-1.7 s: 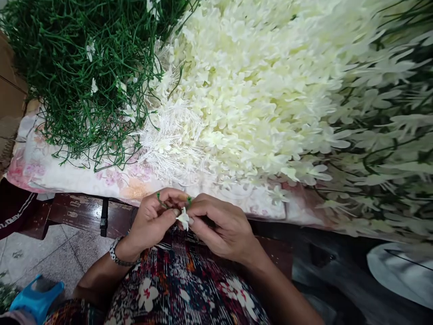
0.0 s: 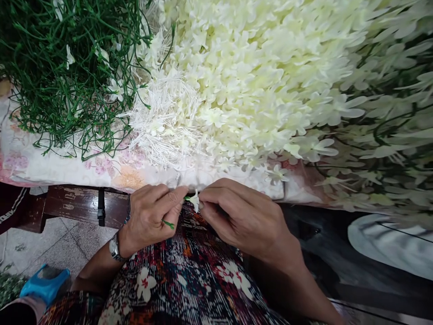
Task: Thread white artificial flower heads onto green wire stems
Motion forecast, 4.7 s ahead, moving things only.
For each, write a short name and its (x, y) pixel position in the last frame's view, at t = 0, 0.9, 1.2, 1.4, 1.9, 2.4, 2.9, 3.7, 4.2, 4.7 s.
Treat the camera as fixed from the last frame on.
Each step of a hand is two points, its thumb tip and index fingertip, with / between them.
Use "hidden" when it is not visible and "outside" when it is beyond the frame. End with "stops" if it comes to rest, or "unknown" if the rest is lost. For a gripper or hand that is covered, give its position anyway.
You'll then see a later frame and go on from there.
green forked wire stem: (177, 209) (175, 209) (172, 209) (173, 209) (173, 209) (169, 216) (162, 199) (165, 207) (167, 208) (168, 196)
white artificial flower head: (196, 200) (192, 200) (190, 199) (189, 199) (188, 197) (187, 197) (187, 194) stops
left hand: (178, 201)/(189, 190) (180, 199)/(189, 197) (179, 199)/(188, 198) (179, 200)/(187, 199) (179, 198)/(186, 199) (179, 196)/(186, 199) (178, 195)/(185, 197) (179, 196)/(186, 195) (179, 195)/(186, 198) (174, 193)/(185, 187)
right hand: (204, 203)/(199, 204) (198, 203)/(194, 203) (197, 202)/(192, 204) (196, 203)/(190, 204) (194, 201)/(187, 201) (193, 199)/(186, 199) (196, 211)/(194, 195) (192, 197)/(189, 198) stops

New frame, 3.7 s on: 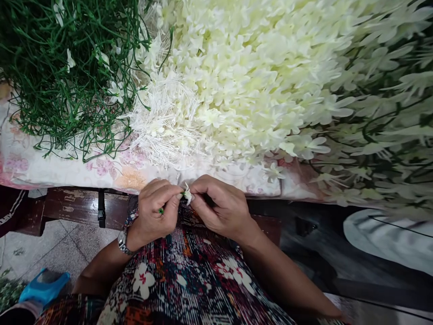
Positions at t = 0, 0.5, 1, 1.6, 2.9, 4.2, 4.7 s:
green forked wire stem: (166, 207) (169, 207) (170, 196) (170, 198) (138, 194) (162, 190) (159, 190)
white artificial flower head: (187, 194) (188, 193) (190, 192) (181, 218) (152, 218) (170, 223) (178, 218)
white artificial flower head: hidden hidden hidden hidden (172, 184) (200, 197) (189, 180)
left hand: (180, 195)/(187, 194) (180, 194)/(187, 197) (176, 193)/(186, 186) (180, 177)/(187, 173) (168, 185)/(169, 191) (202, 195)/(201, 198) (181, 183)/(183, 193)
right hand: (193, 195)/(190, 197) (194, 195)/(190, 196) (195, 196)/(192, 197) (233, 166)/(229, 161) (203, 168)/(194, 160) (200, 186)/(197, 183) (225, 183)/(226, 179)

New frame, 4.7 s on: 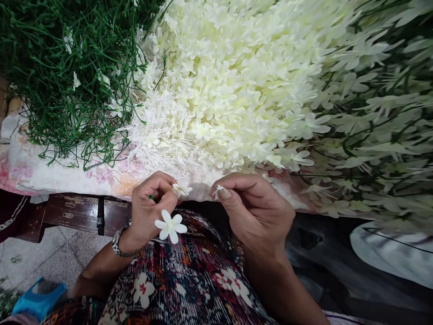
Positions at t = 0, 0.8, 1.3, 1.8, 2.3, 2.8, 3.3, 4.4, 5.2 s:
green forked wire stem: (153, 199) (173, 223) (175, 218) (176, 221) (176, 222) (173, 217) (168, 219) (174, 220) (177, 208)
white artificial flower head: (170, 226) (196, 241) (193, 239) (193, 242) (191, 243) (180, 242) (168, 249) (186, 246) (194, 236)
white artificial flower head: (181, 190) (189, 193) (189, 198) (190, 200) (190, 202) (184, 199) (182, 203) (183, 201) (210, 220)
left hand: (174, 192)/(175, 202) (183, 203)/(190, 204) (182, 200)/(191, 195) (184, 201)/(194, 198) (184, 202)/(194, 199) (182, 199)/(185, 200) (179, 203)/(181, 201) (179, 203)/(189, 199) (178, 201)/(189, 199)
right hand: (214, 193)/(214, 190) (196, 198)/(190, 194) (195, 203)/(189, 197) (196, 204)/(188, 197) (196, 204)/(188, 198) (191, 208)/(187, 201) (190, 209)/(187, 206) (190, 203)/(188, 202) (211, 214)/(207, 213)

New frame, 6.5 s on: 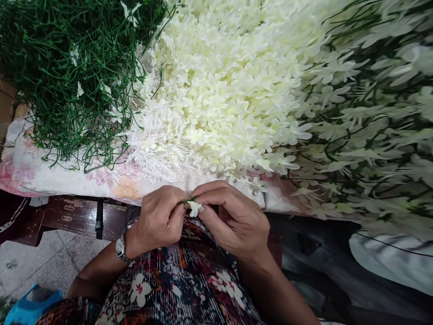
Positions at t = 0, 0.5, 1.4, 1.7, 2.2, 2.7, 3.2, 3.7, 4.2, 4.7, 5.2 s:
green forked wire stem: (186, 202) (178, 199) (182, 201) (183, 201) (174, 193) (173, 191) (171, 189) (171, 188) (172, 218) (164, 199) (172, 191)
white artificial flower head: (187, 235) (181, 236) (191, 220) (191, 219) (187, 219) (183, 214) (182, 210) (181, 216) (181, 221) (161, 227) (165, 221)
white artificial flower head: (194, 209) (193, 209) (190, 206) (189, 206) (180, 196) (177, 194) (174, 191) (175, 189) (176, 193) (172, 194) (176, 191)
left hand: (183, 205)/(191, 201) (177, 199)/(183, 199) (182, 201)/(189, 204) (183, 200)/(187, 205) (173, 192)/(177, 195) (170, 190)/(175, 191) (170, 188)/(175, 193) (170, 188)/(175, 188) (165, 192)/(175, 191) (168, 192)/(172, 196) (166, 192)/(171, 198)
right hand: (200, 209)/(194, 205) (201, 209)/(196, 207) (194, 206)/(192, 206) (194, 205)/(192, 205) (186, 198)/(185, 188) (183, 195)/(180, 194) (182, 193)/(176, 192) (181, 191)/(176, 190) (185, 191)/(180, 192) (181, 199)/(176, 195) (184, 191)/(178, 192)

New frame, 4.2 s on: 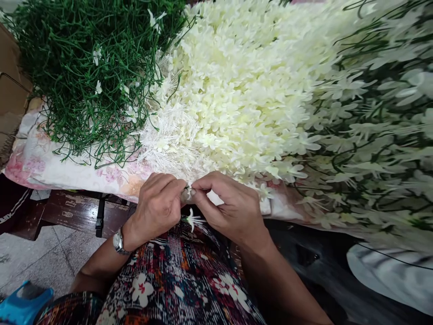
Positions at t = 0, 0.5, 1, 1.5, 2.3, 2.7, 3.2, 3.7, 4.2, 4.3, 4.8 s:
green forked wire stem: (183, 217) (175, 198) (183, 191) (183, 190) (184, 190) (185, 189) (178, 195) (184, 190) (183, 189) (183, 188) hidden
white artificial flower head: (192, 220) (172, 225) (175, 219) (178, 218) (180, 218) (178, 219) (170, 227) (176, 220) (179, 219) (179, 218) hidden
white artificial flower head: (188, 192) (184, 193) (187, 191) (187, 190) (187, 189) (187, 189) (186, 194) (188, 189) (185, 188) (185, 187) (420, 122)
left hand: (177, 191)/(186, 190) (180, 191)/(184, 195) (177, 191)/(182, 198) (178, 190)/(182, 197) (179, 190)/(182, 196) (177, 190)/(182, 196) (177, 194)/(182, 195) (179, 191)/(186, 192) (179, 189)/(183, 194) (178, 188)/(182, 193) (165, 191)/(168, 167)
right hand: (198, 191)/(193, 192) (193, 198)/(189, 194) (196, 191)/(190, 191) (196, 191)/(189, 191) (194, 191)/(187, 191) (196, 192)/(188, 191) (197, 202)/(193, 194) (196, 190)/(192, 191) (193, 189)/(189, 190) (192, 188)/(188, 189) outside

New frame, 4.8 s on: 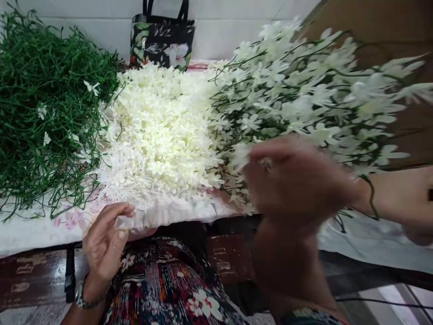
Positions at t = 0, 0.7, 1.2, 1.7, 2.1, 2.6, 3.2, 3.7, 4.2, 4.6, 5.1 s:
green forked wire stem: hidden hidden (86, 203) (86, 209) (127, 216) (137, 222) (107, 216) (128, 222) (140, 229) (108, 229) (108, 223)
white artificial flower head: hidden hidden hidden hidden hidden hidden hidden (214, 201) (163, 232) (134, 225) (133, 217)
left hand: (125, 229)/(125, 206) (107, 214)/(114, 205) (81, 212)/(82, 204) (81, 226)/(83, 219) (100, 242)/(109, 233) (120, 240)/(117, 215) (126, 215)/(128, 212) (150, 223)/(147, 215) (162, 229)/(162, 231) (130, 224)/(128, 225) (129, 219)/(127, 219)
right hand: (252, 160)/(244, 153) (176, 200)/(167, 195) (150, 215)/(141, 213) (150, 220)/(139, 218) (137, 217)/(131, 202) (141, 219)/(142, 222) (191, 215)/(186, 210) (218, 207)/(214, 203) (165, 229)/(163, 231) (159, 207)/(158, 206) (155, 207)/(155, 211)

